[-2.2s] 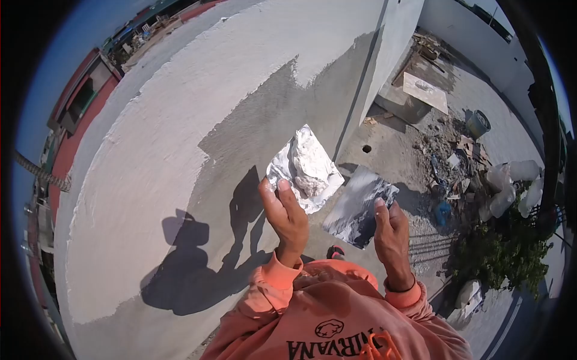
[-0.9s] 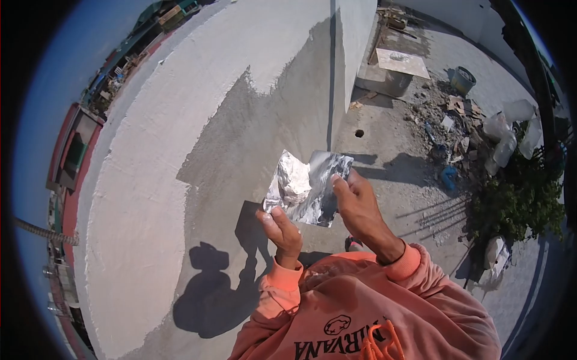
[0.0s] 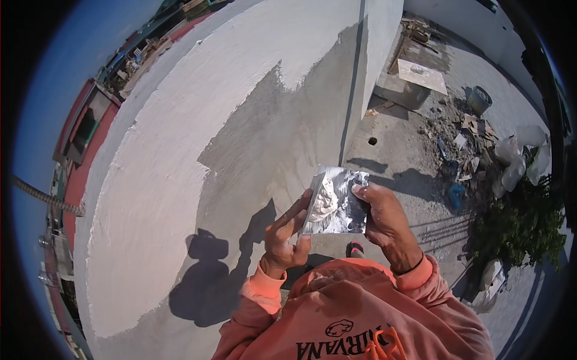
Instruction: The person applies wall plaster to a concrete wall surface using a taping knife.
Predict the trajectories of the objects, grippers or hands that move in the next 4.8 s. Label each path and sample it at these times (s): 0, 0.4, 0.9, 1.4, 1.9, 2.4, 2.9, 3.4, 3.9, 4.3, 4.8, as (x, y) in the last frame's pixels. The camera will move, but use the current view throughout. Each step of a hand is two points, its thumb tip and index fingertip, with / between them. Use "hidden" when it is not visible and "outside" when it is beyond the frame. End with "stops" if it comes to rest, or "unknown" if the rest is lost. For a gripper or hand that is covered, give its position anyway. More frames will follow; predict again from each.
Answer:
plaster-covered metal taping knife: (312, 202) (312, 207) (305, 208) (300, 209) (307, 213) (305, 215) (292, 210) (302, 210) (283, 198) (278, 197) (290, 198)
dark steel taping knife: (340, 201) (341, 207) (337, 208) (334, 210) (346, 189) (342, 172) (323, 202) (335, 196) (364, 177) (321, 209) (316, 210)
left hand: (304, 230)/(301, 210) (291, 227)/(302, 217) (297, 231)/(302, 213) (291, 235)/(295, 216) (295, 237)/(300, 219) (280, 209)/(291, 200) (271, 197)/(286, 188) (275, 199)/(288, 188) (252, 192)/(265, 178) (256, 194)/(269, 179) (270, 196)/(279, 184)
right hand: (355, 187)/(346, 187) (355, 193)/(344, 194) (353, 197)/(342, 197) (353, 199)/(342, 199) (374, 184)/(358, 181) (356, 198)/(350, 179) (338, 222)/(321, 200) (346, 216)/(332, 194) (382, 191)/(372, 181) (365, 214)/(321, 210) (340, 222)/(321, 215)

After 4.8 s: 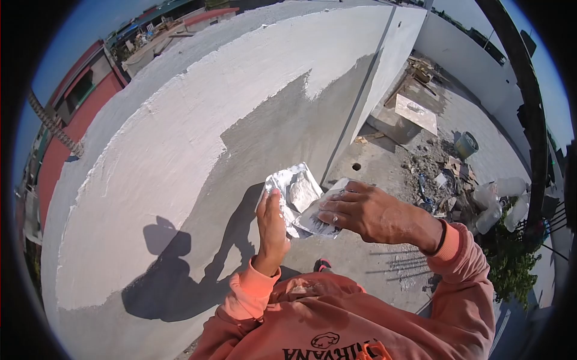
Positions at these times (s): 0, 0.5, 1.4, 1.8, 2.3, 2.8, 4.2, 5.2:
plaster-covered metal taping knife: (295, 196) (295, 189) (264, 247) (258, 253) (259, 253) (267, 237) (256, 245) (236, 273)
dark steel taping knife: (325, 209) (357, 175) (297, 100) (228, 156) (274, 167) (308, 193) (329, 95) (233, 146)
left hand: (276, 191)/(286, 182) (274, 184)/(281, 180) (242, 238)/(249, 234) (237, 241)/(244, 238) (238, 248)/(244, 241) (245, 230)/(253, 221) (233, 234)/(245, 226) (216, 266)/(223, 257)
right hand: (345, 223)/(328, 214) (371, 170)/(367, 170) (295, 116)/(297, 111) (225, 182)/(225, 148) (275, 190)/(273, 178) (337, 206)/(312, 187) (332, 98)/(331, 96) (233, 175)/(231, 142)

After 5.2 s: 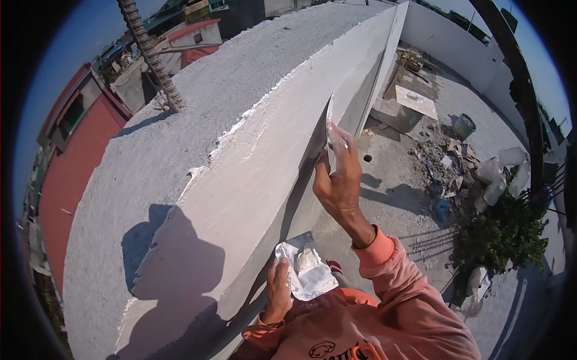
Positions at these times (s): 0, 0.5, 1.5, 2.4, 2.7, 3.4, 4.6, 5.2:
plaster-covered metal taping knife: (307, 267) (296, 302) (309, 268) (311, 265) (321, 266) (290, 302) (277, 323) (271, 338)
dark steel taping knife: (330, 128) (272, 223) (368, 75) (360, 152) (377, 85) (312, 171) (351, 103) (249, 257)
left hand: (286, 264)/(287, 255) (279, 274)/(278, 260) (287, 265)/(293, 255) (290, 263)/(291, 255) (302, 265)/(304, 255) (269, 307)/(269, 296) (255, 326)/(258, 314) (249, 342)/(251, 329)
right hand: (326, 158)/(332, 123) (273, 243)/(270, 213) (367, 89)/(366, 72) (368, 177)/(359, 164) (379, 96)/(376, 93) (312, 198)/(317, 165) (346, 118)/(351, 95) (253, 276)/(247, 260)

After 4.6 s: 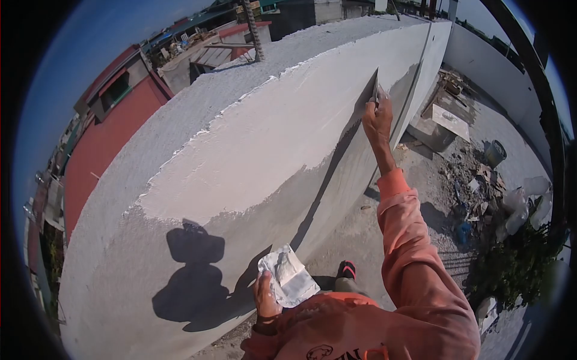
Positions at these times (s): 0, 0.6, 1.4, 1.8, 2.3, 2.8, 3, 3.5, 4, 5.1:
plaster-covered metal taping knife: (288, 276) (277, 292) (274, 283) (271, 283) (271, 278) (266, 291) (262, 293) (260, 301) (259, 302) (258, 305)
dark steel taping knife: (377, 92) (283, 185) (302, 282) (293, 295) (332, 207) (301, 183) (264, 213) (335, 176) (255, 216) (237, 230)
left hand: (266, 273)/(272, 264) (256, 290)/(261, 280) (252, 284)/(253, 272) (251, 278)/(261, 269) (245, 279)/(249, 269) (242, 292)/(247, 281) (241, 296)/(243, 285) (239, 301)/(243, 293) (237, 304)/(242, 296) (236, 305)/(241, 295)
right hand: (372, 103)/(377, 86) (280, 209)/(282, 181) (316, 295)/(295, 281) (318, 304)/(294, 301) (343, 210)/(337, 207) (292, 196)/(301, 186) (258, 234)/(265, 208) (336, 186)/(337, 186) (259, 236)/(255, 211) (244, 251)/(234, 229)

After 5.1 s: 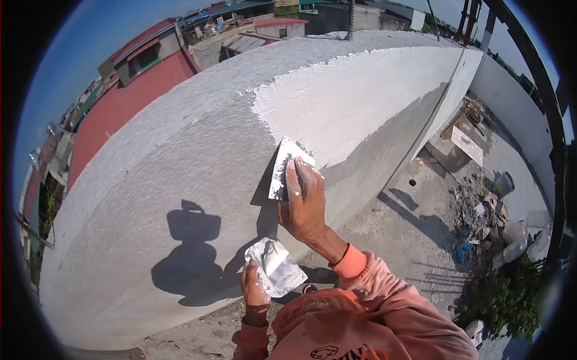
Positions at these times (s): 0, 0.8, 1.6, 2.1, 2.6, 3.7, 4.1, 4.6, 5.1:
plaster-covered metal taping knife: (275, 267) (274, 268) (276, 267) (291, 257) (386, 165) (460, 137) (458, 138) (462, 118) (473, 92)
dark steel taping knife: (290, 168) (313, 166) (340, 134) (338, 186) (423, 169) (492, 151) (474, 134) (474, 138) (481, 110)
left hand: (253, 263)/(259, 254) (252, 265)/(259, 258) (253, 263)/(264, 256) (267, 251)/(273, 246) (370, 168)/(385, 167) (456, 125)/(460, 130) (455, 127)/(458, 132) (458, 109)/(460, 113) (471, 91)/(469, 91)
right hand: (287, 196)/(293, 162) (308, 187)/(319, 161) (334, 156)/(347, 129) (347, 196)/(339, 183) (429, 191)/(428, 167) (498, 153)/(495, 152) (480, 130)/(474, 132) (479, 135)/(477, 141) (484, 111)/(483, 114)

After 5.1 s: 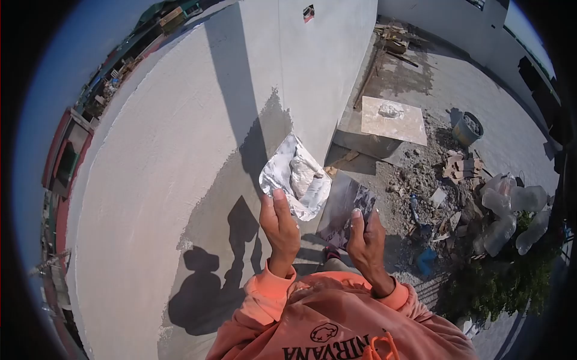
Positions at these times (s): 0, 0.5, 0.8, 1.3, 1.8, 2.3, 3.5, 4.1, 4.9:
plaster-covered metal taping knife: (295, 178) (288, 173) (286, 174) (277, 190) (289, 201) (277, 204) (266, 230) (251, 244) (247, 254)
dark steel taping knife: (346, 210) (319, 189) (310, 186) (303, 192) (306, 190) (299, 205) (309, 112) (273, 117) (228, 188)
left hand: (277, 192)/(284, 179) (280, 192)/(280, 179) (277, 195)/(279, 181) (271, 215)/(272, 192) (266, 222)/(278, 202) (268, 224)/(271, 200) (262, 241)/(263, 241) (246, 255)/(245, 264) (243, 263)/(244, 269)
right hand: (357, 213)/(354, 215) (328, 184)/(324, 187) (319, 177)/(316, 180) (313, 180)/(305, 176) (313, 186)/(305, 182) (312, 197)/(304, 192) (316, 108)/(313, 105) (275, 129)/(278, 126) (231, 208)/(225, 184)

